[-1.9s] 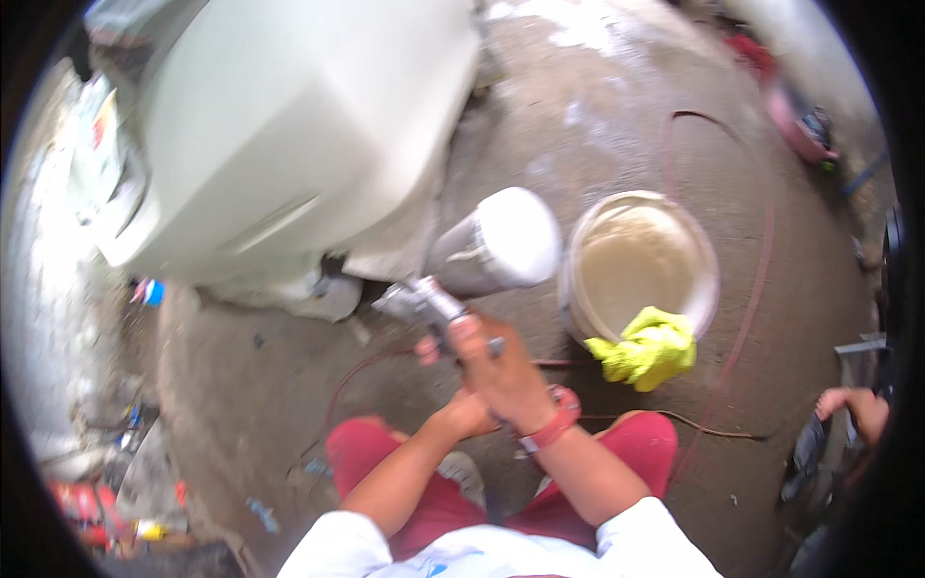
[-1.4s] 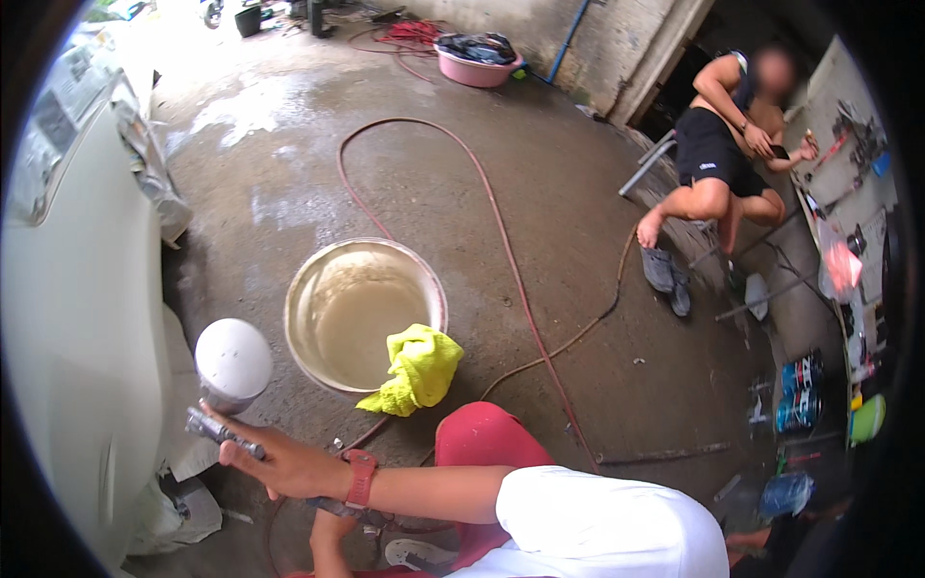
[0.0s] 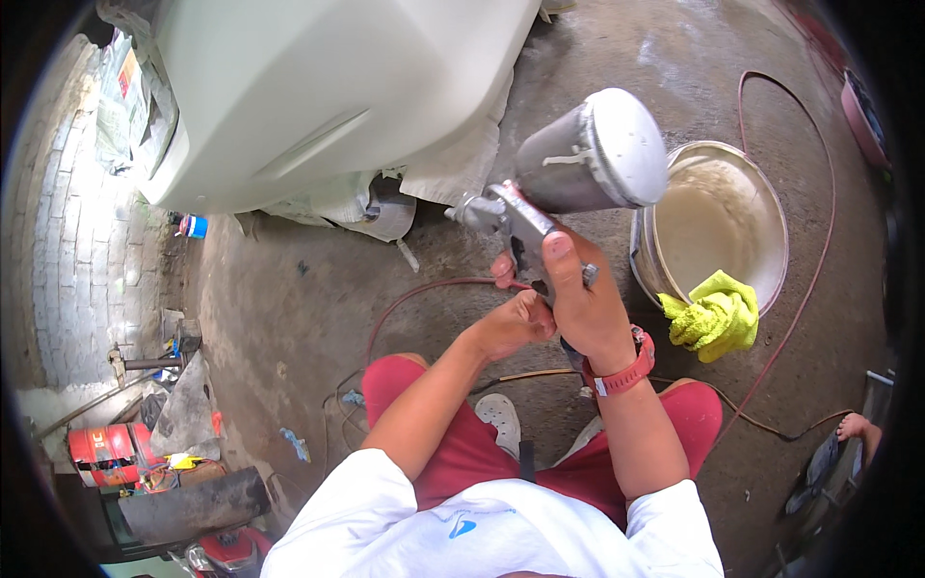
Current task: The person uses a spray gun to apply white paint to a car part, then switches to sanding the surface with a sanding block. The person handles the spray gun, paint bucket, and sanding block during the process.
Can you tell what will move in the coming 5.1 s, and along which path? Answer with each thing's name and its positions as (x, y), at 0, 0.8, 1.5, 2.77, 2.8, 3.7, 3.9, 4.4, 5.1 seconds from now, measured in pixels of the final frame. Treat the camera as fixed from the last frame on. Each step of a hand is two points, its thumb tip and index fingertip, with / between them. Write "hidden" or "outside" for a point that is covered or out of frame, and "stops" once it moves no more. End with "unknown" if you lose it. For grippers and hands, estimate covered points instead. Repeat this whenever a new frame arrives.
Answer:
metal spray gun with paint cup: (552, 191) (512, 212) (618, 193) (538, 217) (528, 215) (540, 213) (519, 215) (601, 188) (563, 214)
left hand: (556, 321)/(553, 319) (568, 319)/(573, 298) (557, 360)/(558, 333) (573, 351)/(580, 319) (573, 351)/(580, 319) (564, 350)/(573, 320) (567, 347)/(576, 312) (561, 336)/(561, 303) (512, 259)/(454, 222)
right hand: (555, 224)/(508, 200) (514, 252)/(481, 224) (591, 232)/(568, 176) (524, 256)/(497, 207) (520, 257)/(493, 212) (523, 242)/(508, 206) (506, 246)/(489, 217) (573, 225)/(547, 212) (520, 261)/(521, 199)

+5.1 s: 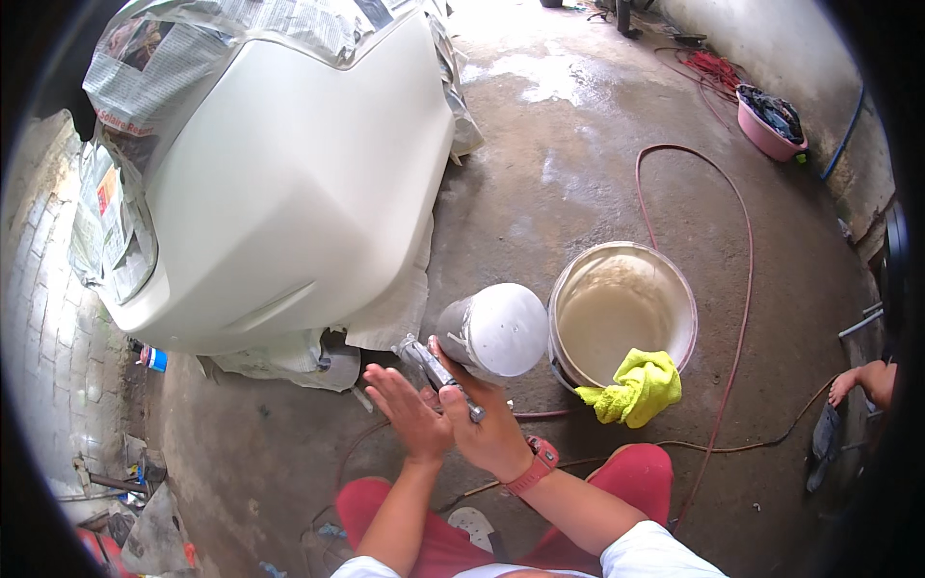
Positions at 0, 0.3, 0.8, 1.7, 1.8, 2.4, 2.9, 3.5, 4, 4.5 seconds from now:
metal spray gun with paint cup: (465, 351) (479, 338) (474, 339) (453, 351) (433, 359) (450, 349) (476, 331) (437, 362) (476, 329) (484, 327)
left hand: (445, 390)/(391, 368) (484, 409)/(489, 409) (494, 436)/(484, 433) (470, 394)/(477, 388) (466, 395)/(477, 392) (394, 377)/(413, 359) (507, 465)/(506, 438) (513, 451)/(512, 419) (506, 459)/(503, 430) (509, 437)/(513, 413)
right hand: (437, 392)/(434, 345) (458, 380)/(451, 345) (460, 370)/(445, 335) (438, 388)/(428, 351) (424, 401)/(413, 367) (436, 389)/(426, 360) (454, 364)/(450, 328) (415, 402)/(409, 366) (453, 359)/(441, 321) (467, 355)/(453, 330)

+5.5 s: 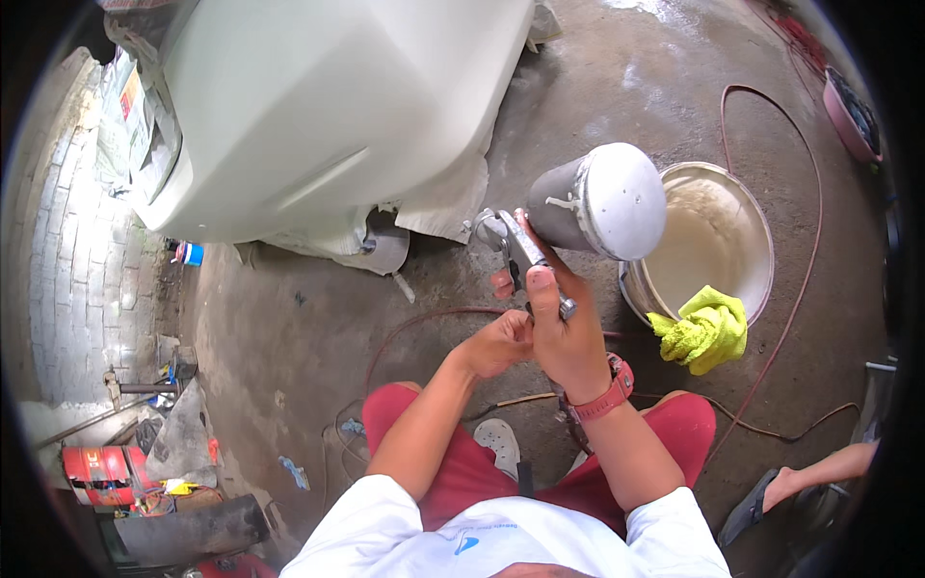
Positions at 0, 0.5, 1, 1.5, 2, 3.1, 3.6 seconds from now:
metal spray gun with paint cup: (556, 228) (548, 217) (520, 223) (583, 220) (501, 229) (486, 243) (615, 205)
left hand: (542, 342)/(553, 333) (542, 336)/(540, 329) (535, 340)/(540, 336) (549, 330)/(562, 321) (534, 345)/(540, 326) (557, 349)/(561, 330) (548, 362)/(547, 330)
right hand: (527, 267)/(517, 219) (529, 258)/(514, 215) (506, 263)/(489, 230) (543, 245)/(547, 204) (501, 268)/(474, 242) (490, 288)/(455, 261) (598, 226)/(552, 220)

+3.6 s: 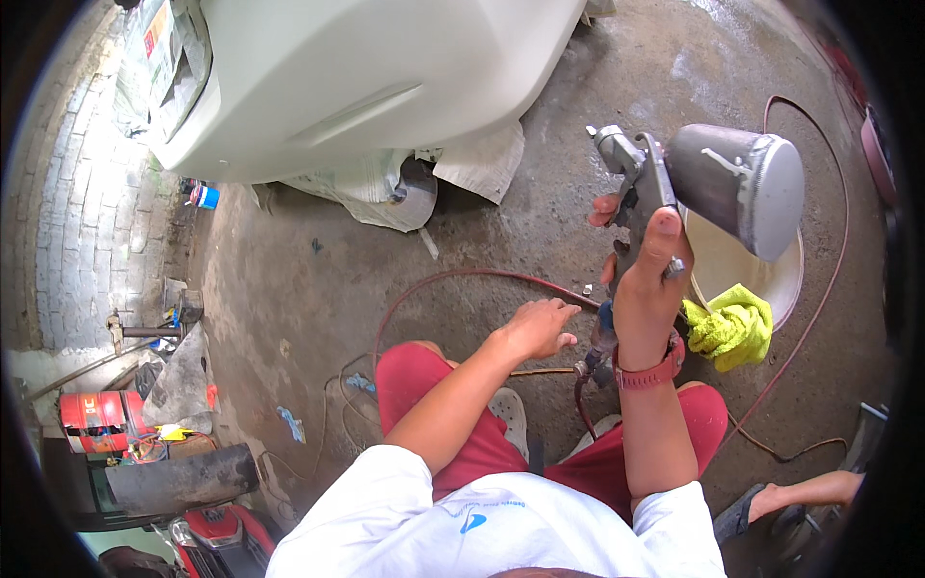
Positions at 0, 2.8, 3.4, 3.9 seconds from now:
metal spray gun with paint cup: (682, 188) (607, 173) (671, 177) (673, 111)
right hand: (668, 205)/(614, 193) (594, 217)/(561, 176) (670, 219)/(613, 160) (649, 157)/(577, 134)

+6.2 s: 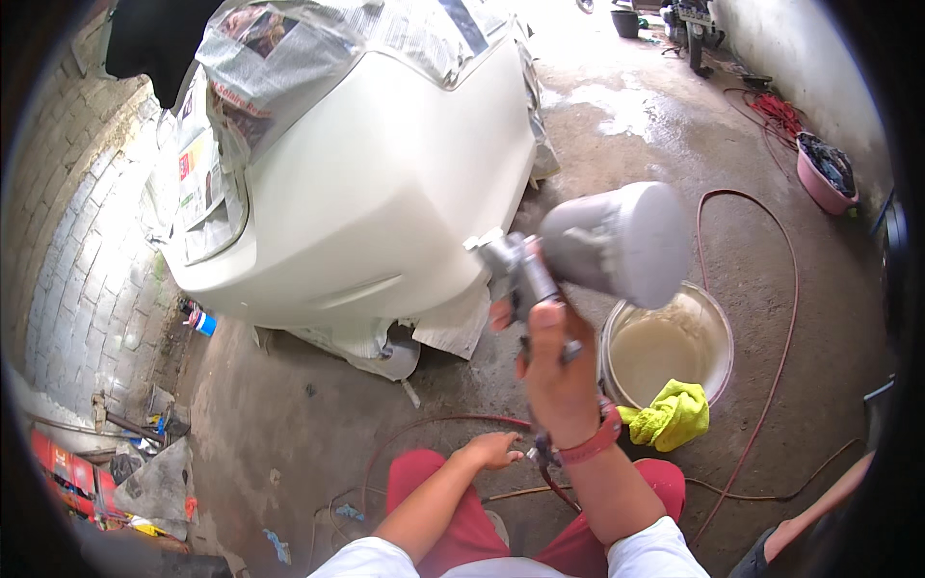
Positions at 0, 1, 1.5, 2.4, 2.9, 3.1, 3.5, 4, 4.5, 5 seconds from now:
metal spray gun with paint cup: (564, 260) (589, 263) (516, 295) (480, 305) (605, 272) (541, 299) (511, 315) (564, 305) (519, 325) (498, 328)
right hand: (530, 302)/(524, 255) (555, 321)/(542, 266) (495, 347)/(478, 304) (471, 343)/(449, 313) (592, 290)/(557, 293) (524, 326)/(508, 308) (503, 340)/(484, 329) (553, 321)/(530, 321) (504, 342)/(493, 326) (491, 345)/(472, 344)

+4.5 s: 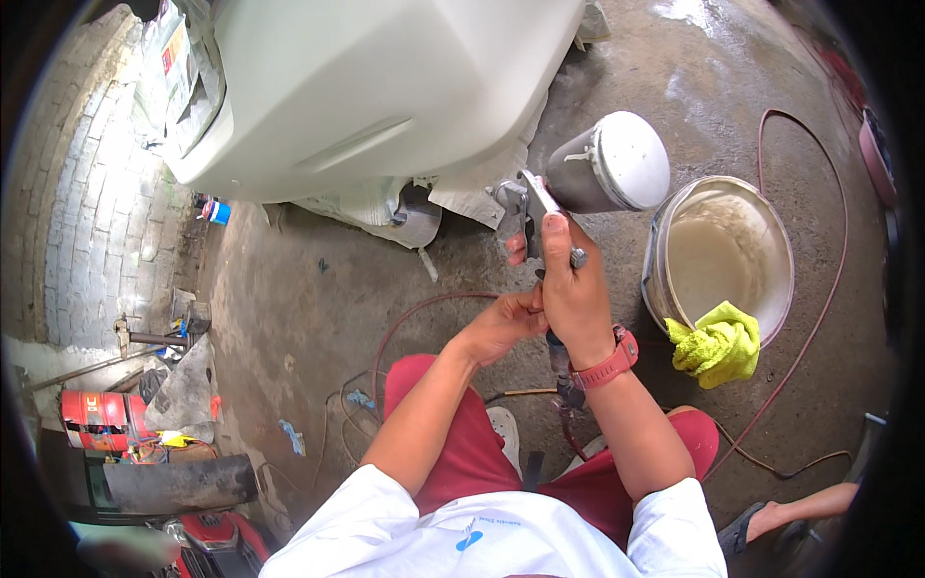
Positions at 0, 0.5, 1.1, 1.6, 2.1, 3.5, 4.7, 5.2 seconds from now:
metal spray gun with paint cup: (568, 191) (538, 192) (557, 197) (583, 195) (590, 189) (618, 156) (567, 180) (645, 189)
left hand: (551, 322)/(545, 321) (540, 320)/(547, 320) (506, 264)/(505, 264) (436, 132)/(319, 122) (461, 102)/(335, 80) (395, 19)/(241, 8) (555, 334)/(547, 334) (549, 366)/(551, 329)
right hand: (548, 211)/(531, 189) (528, 213)/(501, 210) (544, 233)/(522, 223) (573, 221)/(529, 211) (584, 215)/(535, 203) (606, 211)/(559, 145) (558, 214)/(524, 193) (617, 204)/(581, 198)

